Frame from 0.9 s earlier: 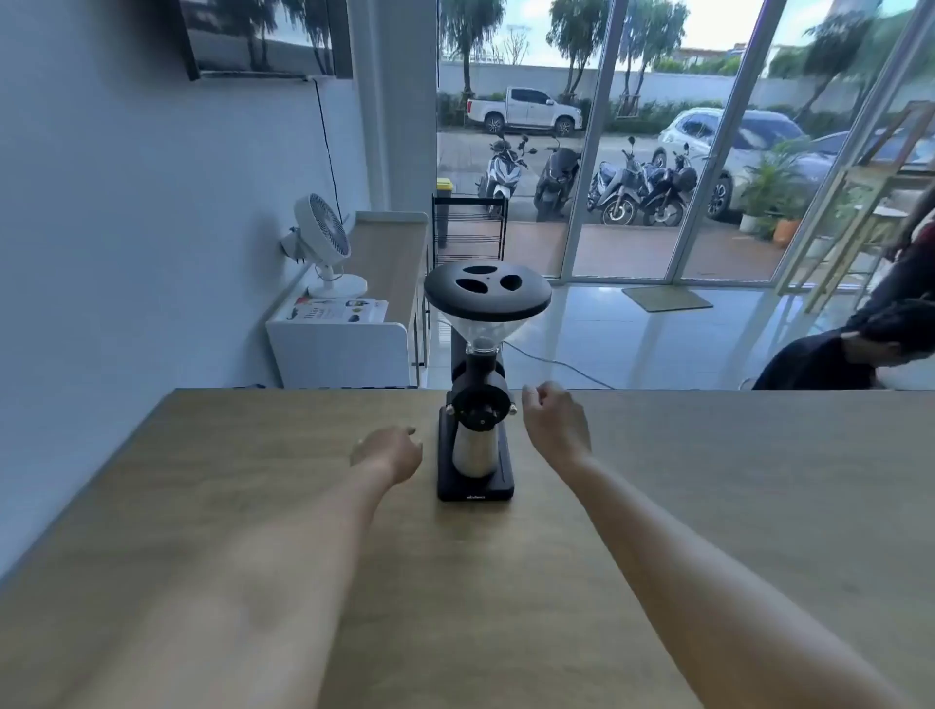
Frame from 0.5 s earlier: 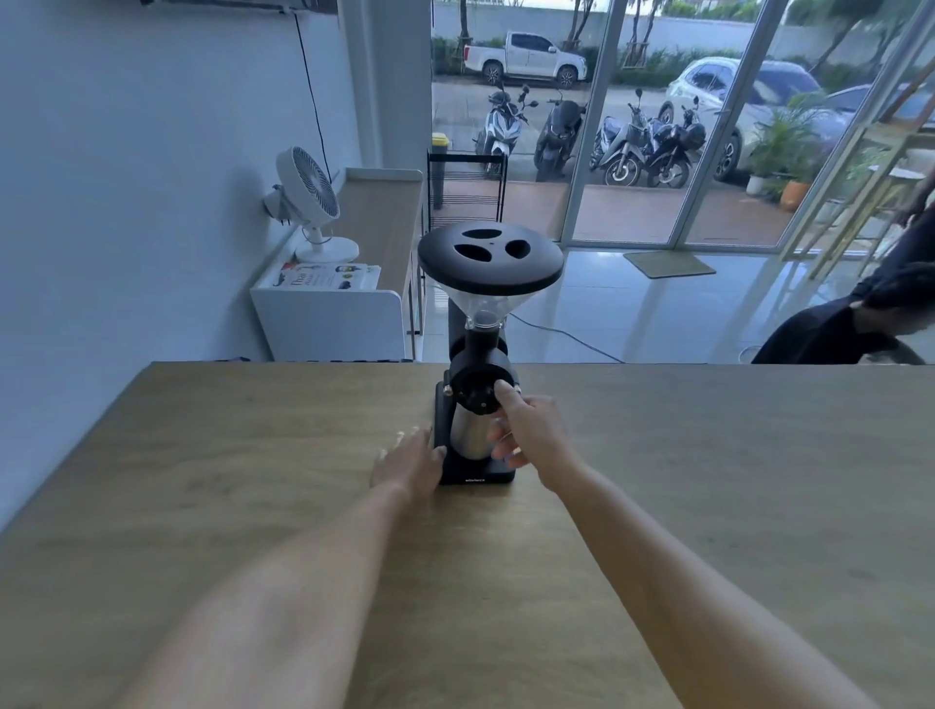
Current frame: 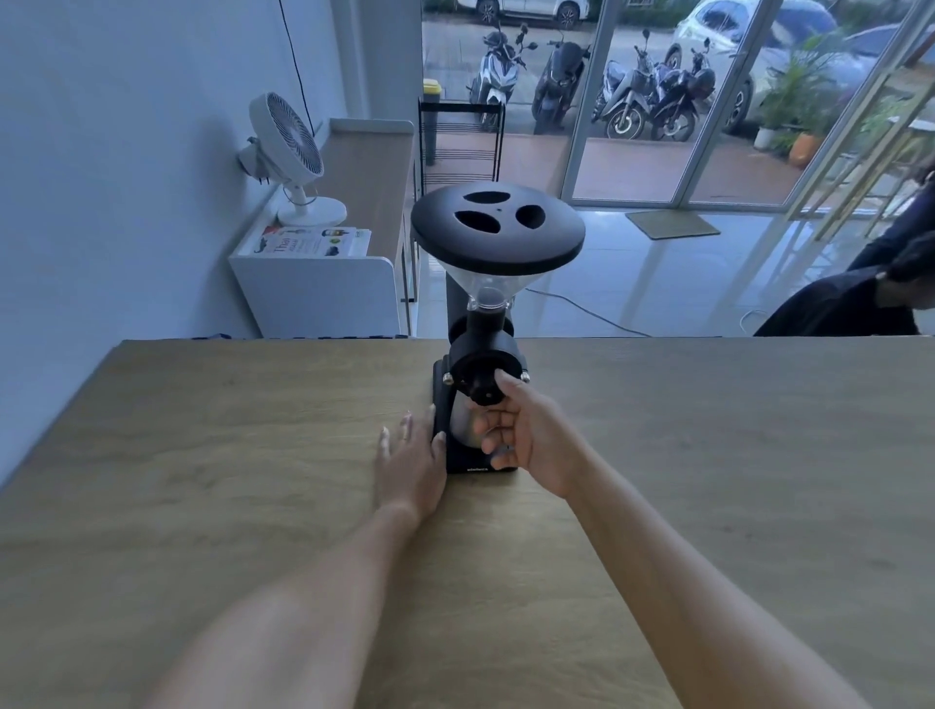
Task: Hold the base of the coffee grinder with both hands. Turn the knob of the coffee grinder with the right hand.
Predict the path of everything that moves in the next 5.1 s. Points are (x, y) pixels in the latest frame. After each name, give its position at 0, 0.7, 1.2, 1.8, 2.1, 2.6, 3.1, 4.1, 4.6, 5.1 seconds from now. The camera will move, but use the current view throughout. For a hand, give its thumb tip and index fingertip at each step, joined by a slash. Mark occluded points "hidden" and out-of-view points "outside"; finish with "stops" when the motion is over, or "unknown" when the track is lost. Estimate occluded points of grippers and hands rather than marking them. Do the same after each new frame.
right hand: (491, 374)/(466, 409) (489, 376)/(464, 403) (486, 377)/(467, 403) (484, 377)/(470, 403) (485, 376)/(468, 404) (491, 376)/(463, 401) (489, 376)/(470, 398) (479, 375)/(483, 395) (483, 373)/(473, 402) (490, 376)/(458, 400)

